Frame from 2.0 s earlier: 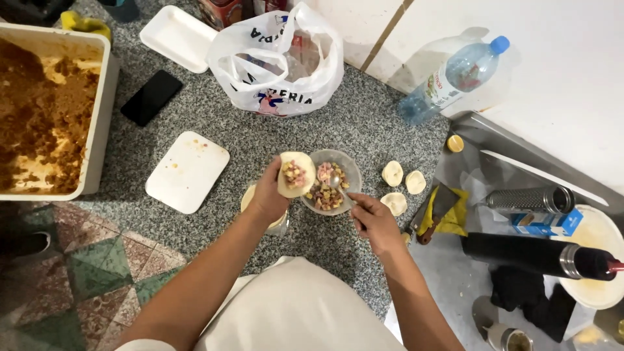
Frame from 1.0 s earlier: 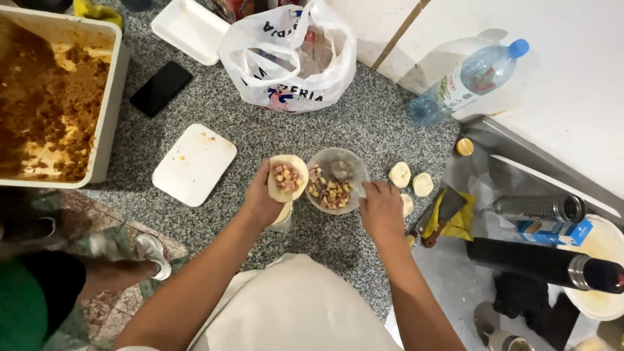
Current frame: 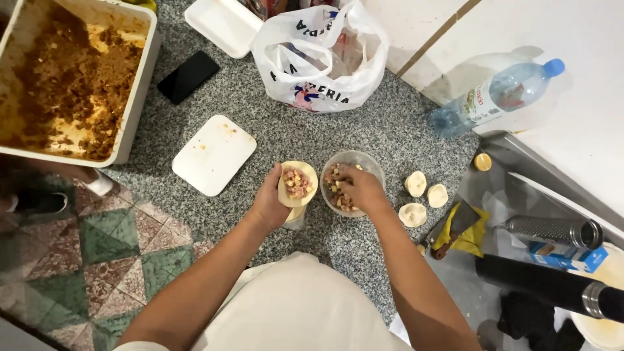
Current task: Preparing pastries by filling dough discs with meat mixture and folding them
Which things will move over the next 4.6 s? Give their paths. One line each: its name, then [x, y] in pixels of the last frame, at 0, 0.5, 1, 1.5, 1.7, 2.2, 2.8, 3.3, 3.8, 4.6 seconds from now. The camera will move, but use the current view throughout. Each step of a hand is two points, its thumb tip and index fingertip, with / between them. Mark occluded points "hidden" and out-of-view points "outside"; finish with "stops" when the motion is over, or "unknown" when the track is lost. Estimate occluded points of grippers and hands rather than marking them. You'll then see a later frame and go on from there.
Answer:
dough disc pastry: [296, 183] [307, 184] [316, 183] [326, 184] [327, 184] [339, 189] [338, 192] [341, 215] [338, 234] [361, 251]
left hand: [278, 167]/[301, 170] [291, 161]/[318, 165] [300, 162]/[324, 168] [326, 194]/[318, 168] [325, 191]/[321, 166] [333, 181]/[340, 168] [333, 190]/[344, 176] [337, 206]/[351, 198] [342, 227]/[345, 221] [359, 232]/[361, 229]
right hand: [343, 185]/[340, 180] [318, 180]/[304, 175] [340, 179]/[336, 183] [344, 183]/[338, 186] [344, 187]/[338, 187] [336, 186]/[346, 187] [345, 193]/[349, 183] [352, 216]/[353, 206] [350, 232]/[347, 237] [363, 240]/[361, 241]

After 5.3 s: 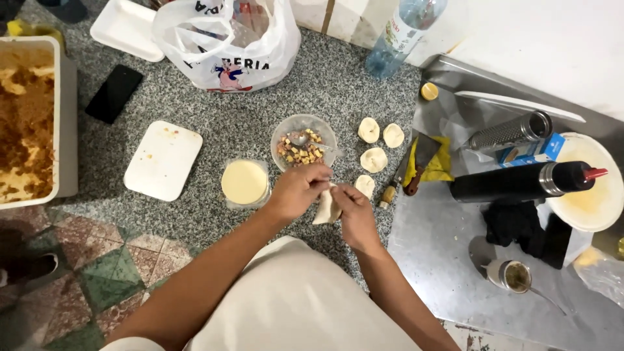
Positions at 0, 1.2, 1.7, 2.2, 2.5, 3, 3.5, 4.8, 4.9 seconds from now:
dough disc pastry: [327, 206] [321, 201] [320, 212] [336, 187] [341, 176] [368, 119] [384, 110] stops
clear plastic bowl of diced filling: [303, 145] [303, 145] [303, 145] [303, 145] [303, 145] [303, 145] [296, 137] [280, 122] [280, 122]
left hand: [329, 183]/[333, 172] [321, 188]/[322, 181] [324, 200]/[328, 195] [324, 180]/[327, 172] [332, 168]/[332, 156] [305, 151]/[306, 129] [267, 134]/[264, 127] [250, 199]/[250, 197] [256, 206]/[254, 201]
right hand: [335, 188]/[330, 192] [328, 195]/[326, 188] [322, 202]/[324, 196] [345, 185]/[349, 177] [352, 175]/[349, 177] [376, 129]/[380, 127] [399, 114]/[400, 104] [306, 225]/[301, 213] [303, 228]/[299, 214]

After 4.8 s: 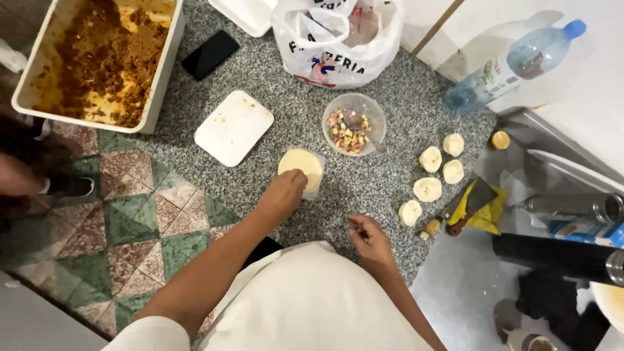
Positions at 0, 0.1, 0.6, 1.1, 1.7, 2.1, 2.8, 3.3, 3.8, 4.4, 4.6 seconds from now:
metal spoon: [366, 135] [366, 135] [366, 135] [366, 135] [366, 135] [366, 135] [366, 135] [364, 129] [363, 123] [367, 126] [369, 103]
dough disc pastry: [300, 168] [300, 168] [302, 170] [299, 171] [324, 170] [378, 158] [453, 203] [412, 165] [311, 147] [319, 147] [318, 145]
clear plastic separator sheet: [314, 191] [314, 191] [312, 189] [293, 164] [319, 168] [362, 151] [368, 37] hidden hidden hidden hidden
left hand: [302, 187]/[303, 186] [307, 196]/[307, 190] [305, 190]/[304, 184] [279, 151]/[278, 145] [342, 145]/[348, 146] [373, 146]/[376, 149] [361, 42]/[361, 30] [394, 118]/[398, 123] [296, 129]/[315, 132] [306, 131]/[323, 136] [307, 127]/[324, 135]
right hand: [351, 230]/[349, 216] [348, 231]/[348, 216] [345, 236]/[344, 223] [337, 223]/[334, 208] [360, 153]/[339, 148] [389, 159]/[387, 153] [468, 210]/[472, 197] [426, 172]/[431, 158] [365, 135]/[376, 131] [388, 138]/[377, 131] [384, 111]/[373, 104]

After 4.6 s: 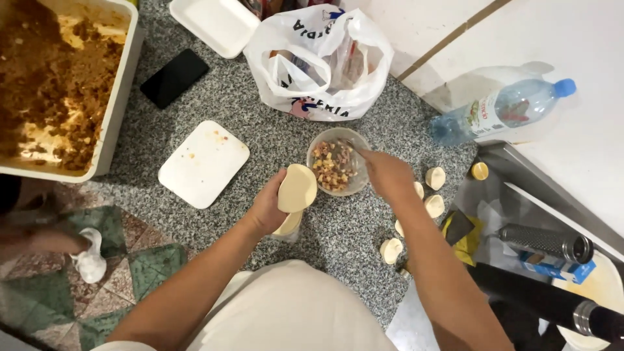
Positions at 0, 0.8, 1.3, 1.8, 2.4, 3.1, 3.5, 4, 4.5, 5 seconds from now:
metal spoon: [351, 149] [332, 186] [333, 184] [345, 174] [359, 167] [348, 167] [335, 195] [332, 198] [345, 192] [330, 172]
dough disc pastry: [296, 188] [300, 192] [288, 185] [312, 168] [320, 163] [296, 170] [299, 174] [298, 177] [300, 173] [324, 167]
left hand: [284, 170]/[302, 174] [289, 173]/[308, 175] [274, 172]/[289, 173] [306, 152]/[316, 154] [305, 140]/[329, 143] [276, 152]/[298, 154] [282, 156]/[304, 157] [280, 159]/[302, 159] [279, 156]/[302, 156] [308, 145]/[331, 146]
right hand: [367, 163]/[355, 152] [343, 194]/[338, 186] [342, 197]/[341, 188] [355, 195]/[354, 184] [374, 191]/[368, 176] [367, 178]/[353, 171] [352, 202]/[341, 192] [346, 213]/[341, 202] [360, 209]/[354, 198] [334, 216]/[336, 189]

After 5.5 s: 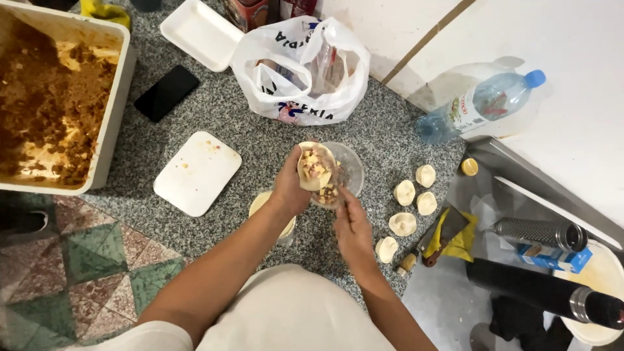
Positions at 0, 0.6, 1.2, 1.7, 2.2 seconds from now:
metal spoon: [337, 179] [350, 189] [343, 181] [337, 179] [337, 179]
dough disc pastry: [315, 166] [302, 169] [269, 185] [303, 200] [316, 198]
left hand: [300, 146]/[320, 143] [284, 150]/[308, 147] [247, 169]/[270, 162] [287, 183]/[305, 183] [322, 182]/[317, 178]
right hand: [343, 209]/[338, 185] [363, 203]/[357, 191] [349, 198]/[356, 183] [323, 194]/[319, 199] [326, 196]/[320, 198]

